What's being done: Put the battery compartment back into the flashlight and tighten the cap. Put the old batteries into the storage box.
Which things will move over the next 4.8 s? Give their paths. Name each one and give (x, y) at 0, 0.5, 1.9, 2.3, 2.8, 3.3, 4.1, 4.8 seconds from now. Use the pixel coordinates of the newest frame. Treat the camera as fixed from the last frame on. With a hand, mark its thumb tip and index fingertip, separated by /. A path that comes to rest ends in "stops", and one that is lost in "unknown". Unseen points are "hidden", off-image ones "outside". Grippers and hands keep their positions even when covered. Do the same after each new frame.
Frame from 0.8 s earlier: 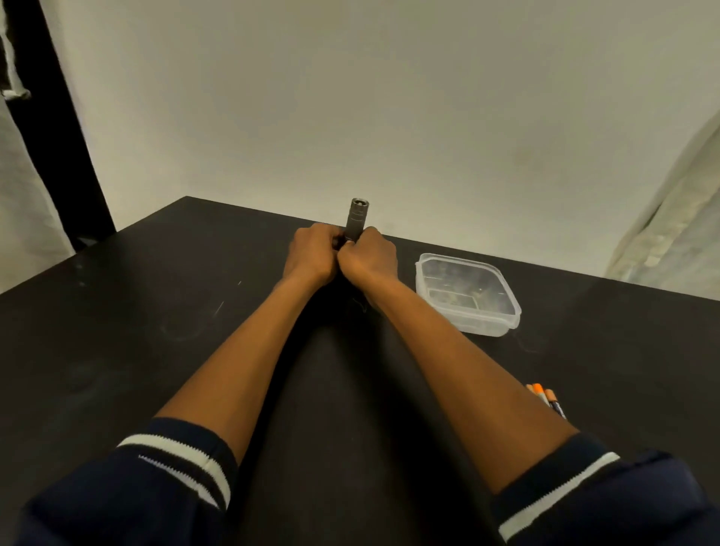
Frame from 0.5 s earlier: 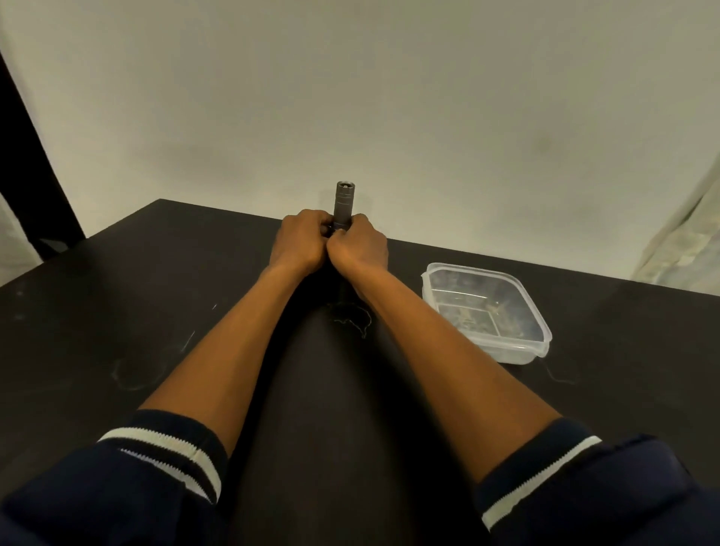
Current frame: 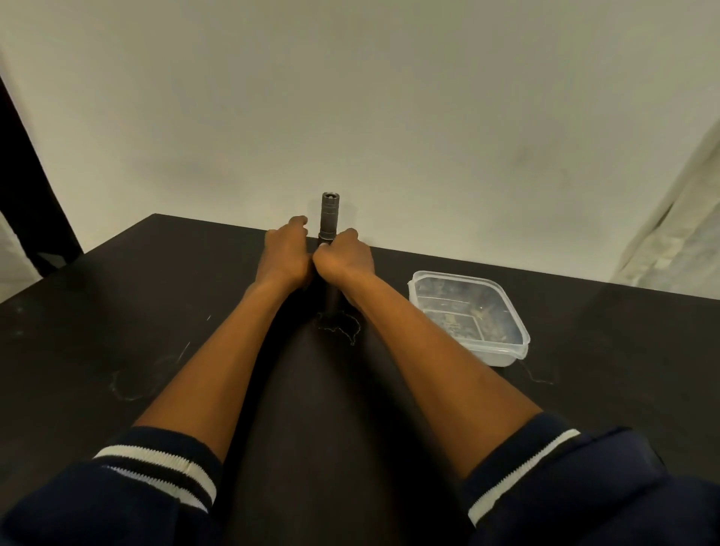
black and copper battery: (562, 462) (562, 462) (545, 437) (530, 407) (512, 370) (494, 335) stops
white and orange battery: hidden hidden (558, 431) (573, 350) (555, 325) (508, 319) (450, 312) (462, 318)
black battery with orange top: (588, 467) (588, 467) (588, 467) (588, 467) (588, 467) (588, 467) (588, 467) (602, 476)
left hand: (303, 252)/(299, 221) (376, 280)/(374, 259) (558, 462)/(534, 376) (515, 312)/(481, 299) (467, 314)/(448, 294) (438, 301)/(422, 292) (425, 304)/(416, 293) (421, 306)/(409, 291)
right hand: (322, 253)/(335, 242) (392, 262)/(379, 265) (562, 468)/(552, 399) (559, 368)/(571, 333) (543, 336)/(553, 314) (466, 303)/(497, 303) (453, 308)/(451, 299) (569, 456)/(592, 456)

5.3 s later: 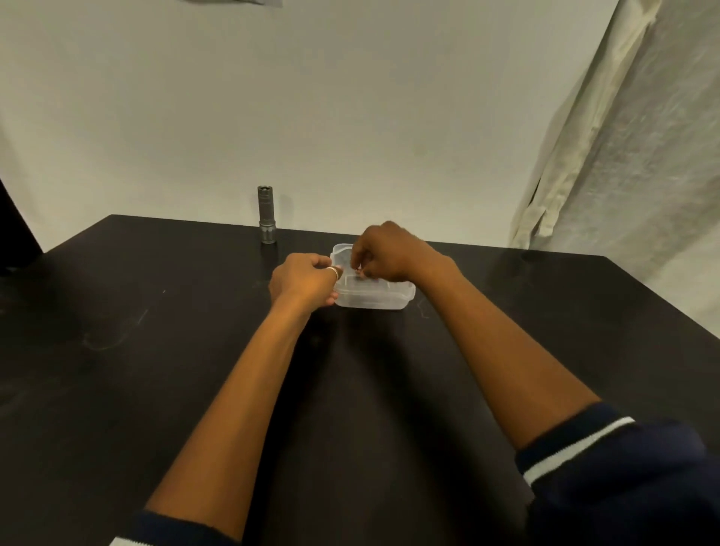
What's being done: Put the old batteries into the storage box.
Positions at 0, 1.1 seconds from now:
left hand: (338, 266)/(329, 259) (339, 247)/(333, 247)
right hand: (366, 270)/(355, 267) (365, 261)/(361, 254)

